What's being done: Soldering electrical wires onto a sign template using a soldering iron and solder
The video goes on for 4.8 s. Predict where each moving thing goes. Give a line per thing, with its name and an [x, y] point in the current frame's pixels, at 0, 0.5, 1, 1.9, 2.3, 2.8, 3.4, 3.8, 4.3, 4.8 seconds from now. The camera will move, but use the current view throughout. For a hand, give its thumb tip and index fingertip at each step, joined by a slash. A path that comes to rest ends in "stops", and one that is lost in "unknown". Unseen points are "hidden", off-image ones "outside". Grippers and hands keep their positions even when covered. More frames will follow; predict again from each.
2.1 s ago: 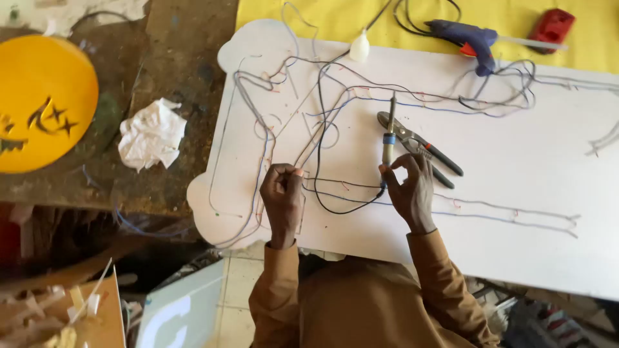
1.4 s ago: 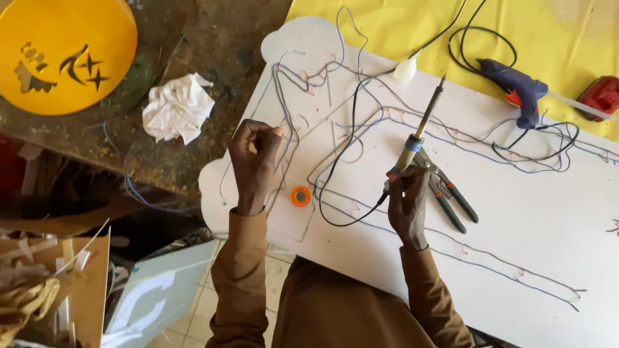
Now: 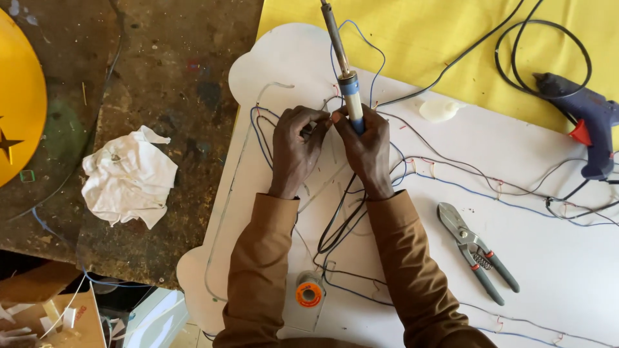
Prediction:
short thin blue wire: [350, 21] [349, 23] [353, 24] [344, 26] [334, 27] [339, 33] [336, 35] [336, 30] [332, 30] [334, 36]
left hand: [329, 120]/[330, 114] [327, 123]/[325, 118] [326, 122]/[325, 116] [323, 126]/[320, 129] [311, 130]/[319, 128] [318, 128]/[322, 124] [323, 133]/[327, 131] [327, 138]/[325, 135] [325, 137]/[323, 133] [332, 135]/[327, 129]

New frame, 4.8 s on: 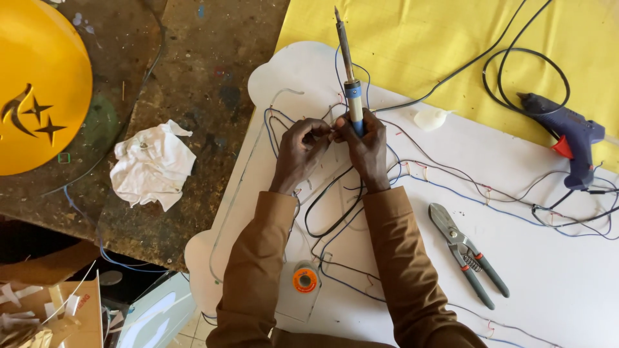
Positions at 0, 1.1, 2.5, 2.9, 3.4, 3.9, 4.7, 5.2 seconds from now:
soldering iron with blue and cream handle: [353, 90] [359, 84] [429, 241] [430, 262] stops
short thin blue wire: [339, 47] [348, 53] [358, 67] [353, 64] [338, 48] [346, 32] [369, 39] [357, 41]
left hand: [334, 135]/[330, 130] [328, 129]/[331, 126] [328, 145]/[330, 141] [322, 144]/[329, 133] [320, 129]/[319, 121] [323, 125]/[325, 118] [327, 127]/[330, 121] [329, 128]/[336, 122]
right hand: [335, 117]/[338, 123] [346, 115]/[348, 112] [412, 265]/[401, 245] [406, 279]/[432, 271] [357, 216]/[357, 212] [344, 119]/[344, 109] [343, 121]/[338, 123] [343, 122]/[341, 127]

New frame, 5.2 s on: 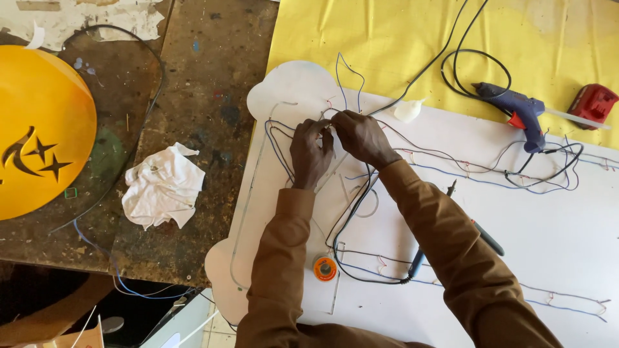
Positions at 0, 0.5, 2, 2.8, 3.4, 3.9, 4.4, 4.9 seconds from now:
short thin blue wire: [339, 53] [340, 55] [340, 58] [357, 54] [348, 55] [349, 58] stops

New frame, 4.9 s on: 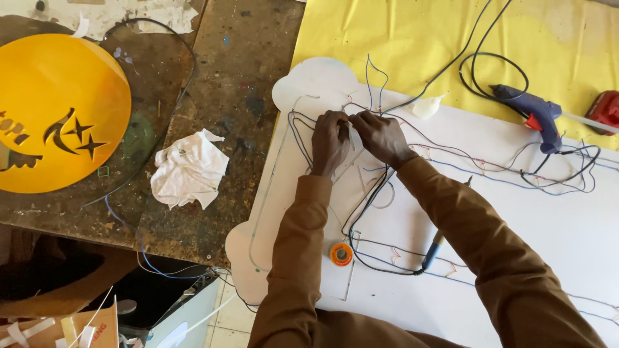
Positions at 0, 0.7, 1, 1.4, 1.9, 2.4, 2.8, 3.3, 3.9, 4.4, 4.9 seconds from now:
right hand: [352, 122]/[351, 123] [351, 113]/[347, 113] [358, 110]/[355, 101] [351, 124]/[347, 111] [353, 120]/[352, 121] [351, 126]/[351, 117] [351, 119]/[350, 119] [348, 117]/[351, 117] [353, 116]/[351, 109] [351, 117]/[353, 119] [353, 122]/[351, 111]

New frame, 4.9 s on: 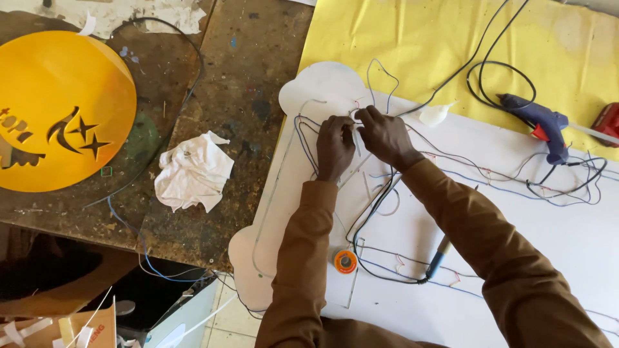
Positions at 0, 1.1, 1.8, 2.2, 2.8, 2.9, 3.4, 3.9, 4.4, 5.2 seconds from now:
soldering iron with blue and cream handle: [446, 243] [446, 243] [446, 243] [446, 243] [446, 243] [446, 243] [446, 243] [446, 243] [446, 243] [456, 234]
left hand: [347, 127]/[353, 126] [351, 126]/[350, 124] [350, 129]/[353, 128] [349, 129]/[354, 127] [322, 122]/[308, 104] [301, 141]/[279, 121] [331, 161]/[326, 147] [348, 132]/[358, 121] [348, 129]/[354, 125] [358, 166]/[360, 165]
right hand: [360, 128]/[358, 118] [356, 123]/[358, 120] [361, 127]/[361, 128] [359, 131]/[360, 130] [384, 134]/[382, 119] [401, 147]/[408, 127] [419, 205]/[448, 184] [398, 220]/[400, 207] [396, 221]/[396, 207] [449, 243]/[473, 247]

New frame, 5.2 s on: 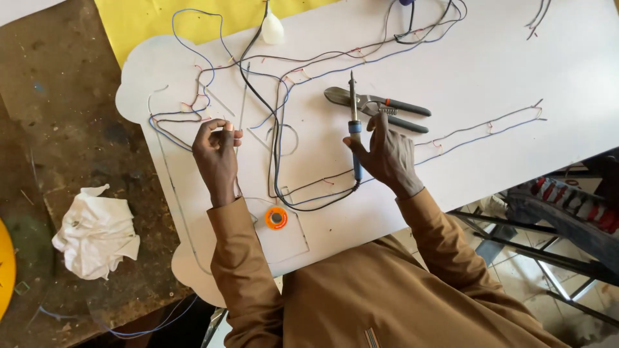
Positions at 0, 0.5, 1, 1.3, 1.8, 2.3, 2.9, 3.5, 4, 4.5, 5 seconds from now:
soldering iron with blue and cream handle: [354, 127] [335, 112] [266, 111] [263, 109] stops
short piece of solder wire: [230, 130] [190, 111] [199, 94] [198, 92] stops
left hand: [230, 125]/[230, 123] [189, 109]/[182, 103] [197, 99]/[189, 95] [196, 101]/[187, 96] [195, 99]/[188, 94] [198, 98]/[188, 93] stops
right hand: [350, 140]/[371, 129] [331, 133]/[350, 121] [277, 126]/[279, 110] [276, 122]/[274, 108] stops

